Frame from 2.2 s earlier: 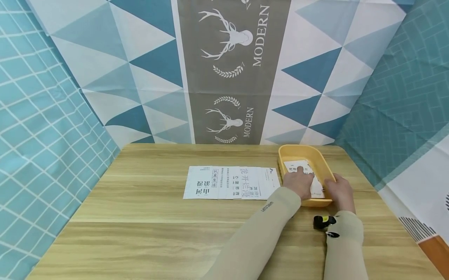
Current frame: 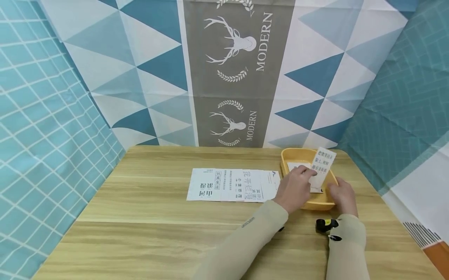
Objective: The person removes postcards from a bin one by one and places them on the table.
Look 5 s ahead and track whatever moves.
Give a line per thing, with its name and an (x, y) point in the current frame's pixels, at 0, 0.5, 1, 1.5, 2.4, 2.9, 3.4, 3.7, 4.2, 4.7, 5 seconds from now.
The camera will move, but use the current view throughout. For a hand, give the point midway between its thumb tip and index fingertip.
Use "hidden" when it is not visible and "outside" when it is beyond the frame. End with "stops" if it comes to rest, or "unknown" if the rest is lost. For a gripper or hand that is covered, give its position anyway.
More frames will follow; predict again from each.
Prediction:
white postcard with rows of printed Chinese text: (319, 169) (247, 161) (201, 171) (193, 181) stops
left hand: (308, 180) (235, 164) (185, 165) (178, 175) (181, 179) stops

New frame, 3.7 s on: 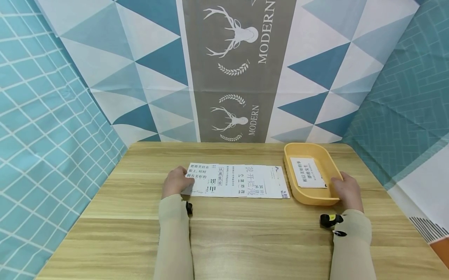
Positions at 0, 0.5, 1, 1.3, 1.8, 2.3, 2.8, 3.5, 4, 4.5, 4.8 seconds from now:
left hand: (184, 178) (184, 178) (184, 178) (184, 178) (186, 179) (185, 179) (185, 177) (189, 174) (208, 175) (206, 176) (204, 177)

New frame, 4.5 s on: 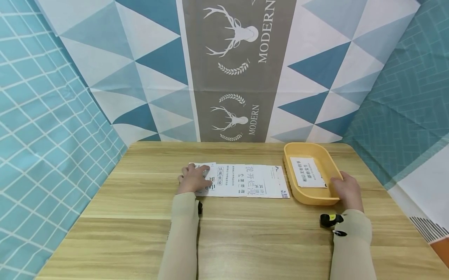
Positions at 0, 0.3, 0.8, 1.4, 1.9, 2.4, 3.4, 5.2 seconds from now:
white postcard with two lines of Chinese text: (307, 173) (307, 173) (307, 173) (307, 173) (307, 173) (307, 173) (309, 171) (314, 161)
left hand: (206, 176) (204, 177) (202, 177) (200, 176) (202, 169) (300, 180) (308, 186) (310, 171)

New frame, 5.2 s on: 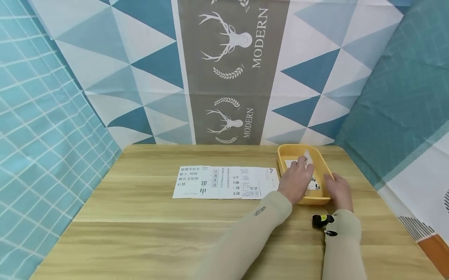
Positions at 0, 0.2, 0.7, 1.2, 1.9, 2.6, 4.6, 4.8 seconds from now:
white postcard with two lines of Chinese text: (307, 163) (304, 170) (224, 160) (181, 170) (178, 178) (179, 180) stops
left hand: (303, 173) (296, 170) (209, 154) (166, 164) (167, 172) (168, 179) stops

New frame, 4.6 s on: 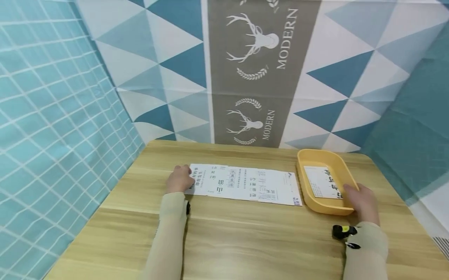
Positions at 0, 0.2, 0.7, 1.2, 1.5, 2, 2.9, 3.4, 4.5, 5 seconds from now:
white postcard with bold black calligraphy: (323, 182) (323, 182) (323, 182) (323, 182) (324, 181) (324, 182) (321, 179) (322, 173) (190, 171) (193, 177)
left hand: (184, 178) (186, 178) (216, 167) (340, 201) (334, 201) (328, 202) (331, 188) (305, 173) (174, 172) (176, 176)

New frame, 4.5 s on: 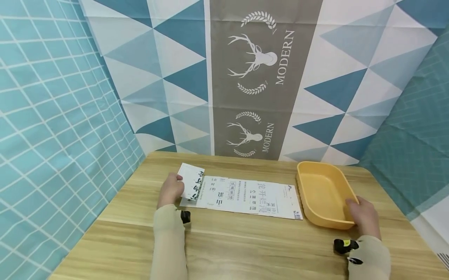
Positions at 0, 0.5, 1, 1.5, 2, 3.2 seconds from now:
white postcard with bold black calligraphy: (190, 182) (192, 188) stops
left hand: (174, 182) (176, 187) (173, 190) (173, 193) stops

